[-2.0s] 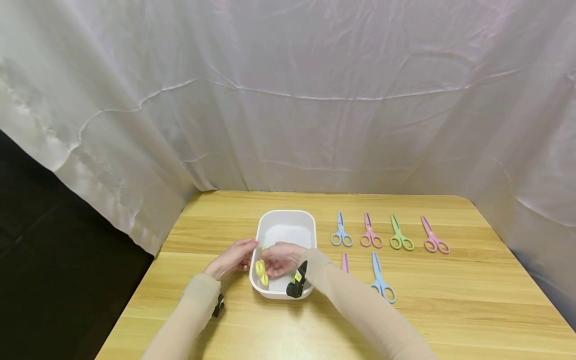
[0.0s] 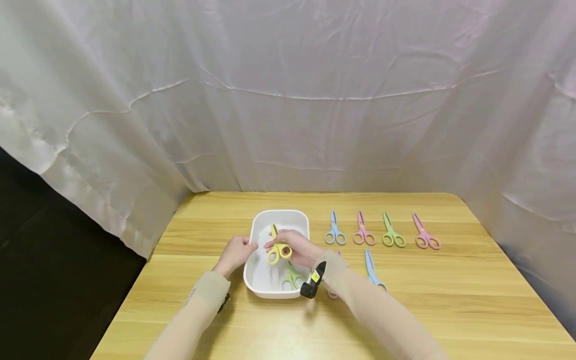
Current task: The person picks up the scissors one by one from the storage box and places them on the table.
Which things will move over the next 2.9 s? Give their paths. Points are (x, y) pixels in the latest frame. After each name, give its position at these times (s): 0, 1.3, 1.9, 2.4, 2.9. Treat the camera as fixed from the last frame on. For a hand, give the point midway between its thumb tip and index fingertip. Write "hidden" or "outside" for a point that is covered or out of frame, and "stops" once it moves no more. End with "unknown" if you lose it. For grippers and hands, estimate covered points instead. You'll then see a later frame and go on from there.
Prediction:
yellow scissors: (278, 247) (307, 241) (332, 245) (353, 248) (370, 251)
right hand: (273, 241) (305, 232) (330, 238) (349, 240) (365, 239)

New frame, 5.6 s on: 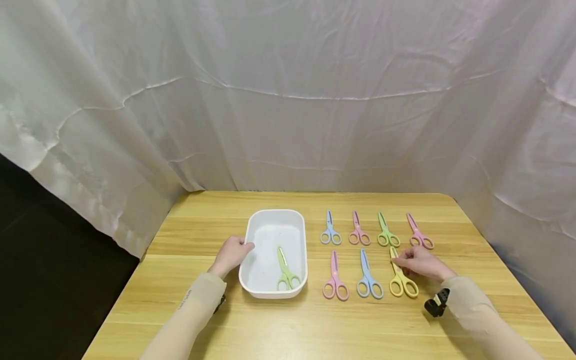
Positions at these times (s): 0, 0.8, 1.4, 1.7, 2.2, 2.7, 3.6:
right hand: (398, 266) (395, 264) (396, 265) (396, 265) (398, 262) (391, 254) (350, 241)

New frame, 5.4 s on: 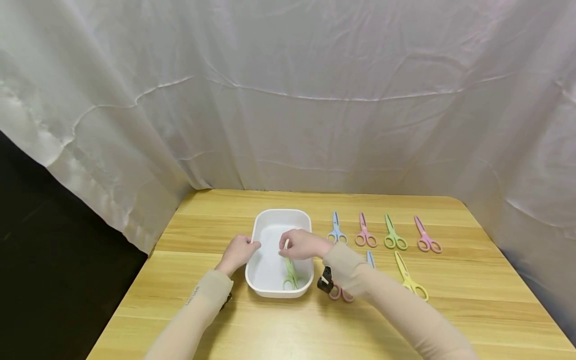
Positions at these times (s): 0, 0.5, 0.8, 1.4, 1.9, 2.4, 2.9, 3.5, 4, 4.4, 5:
light green scissors: (292, 272) (292, 272) (292, 272) (291, 273) (286, 269) (279, 264) (279, 264) (276, 265) (275, 265) (274, 263) (277, 259)
right hand: (282, 253) (286, 260) (286, 265) (285, 266) (284, 260) (279, 255) (274, 256) (273, 262) (272, 259) (270, 255) (273, 253)

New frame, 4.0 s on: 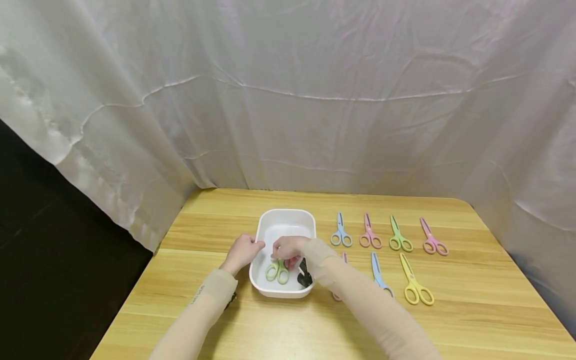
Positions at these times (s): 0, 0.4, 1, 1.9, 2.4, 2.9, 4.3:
light green scissors: (279, 265) (278, 263) (281, 259) (277, 241) (282, 237) (283, 236) (313, 237)
right hand: (275, 259) (274, 255) (277, 253) (278, 235) (279, 228) (282, 225) (310, 227)

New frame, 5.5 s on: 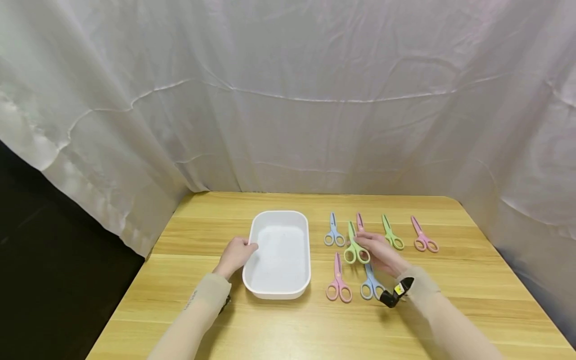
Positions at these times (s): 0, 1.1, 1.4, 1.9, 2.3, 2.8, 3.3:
light green scissors: (355, 246) (406, 253) (418, 258) (430, 269) (436, 277) (441, 282) (440, 284)
right hand: (355, 237) (404, 244) (414, 251) (426, 264) (434, 267) (439, 274) (438, 269)

